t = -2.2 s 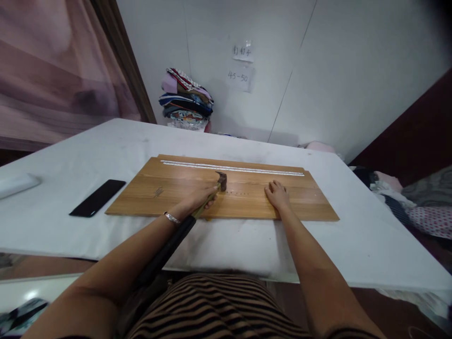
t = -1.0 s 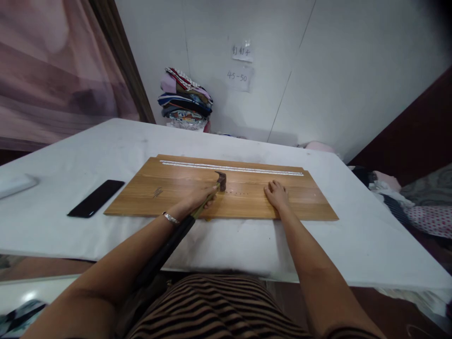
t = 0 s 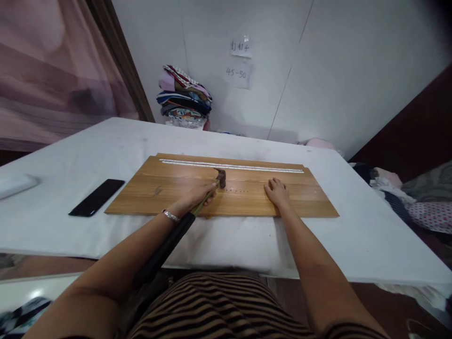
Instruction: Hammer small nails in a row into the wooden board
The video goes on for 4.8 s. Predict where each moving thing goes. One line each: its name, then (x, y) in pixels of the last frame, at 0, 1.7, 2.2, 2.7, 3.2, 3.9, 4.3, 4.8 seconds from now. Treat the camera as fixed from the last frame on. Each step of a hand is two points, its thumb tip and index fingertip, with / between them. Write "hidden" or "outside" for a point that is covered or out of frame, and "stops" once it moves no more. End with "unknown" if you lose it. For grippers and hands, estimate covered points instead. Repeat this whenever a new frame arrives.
claw hammer with green and black handle: (195, 212) (228, 187) (249, 206) (241, 223) stops
right hand: (266, 185)/(267, 182) (232, 182)/(230, 180) (238, 195)/(238, 186) (223, 205)/(230, 201) (220, 207)/(227, 196) (220, 206)/(227, 201) stops

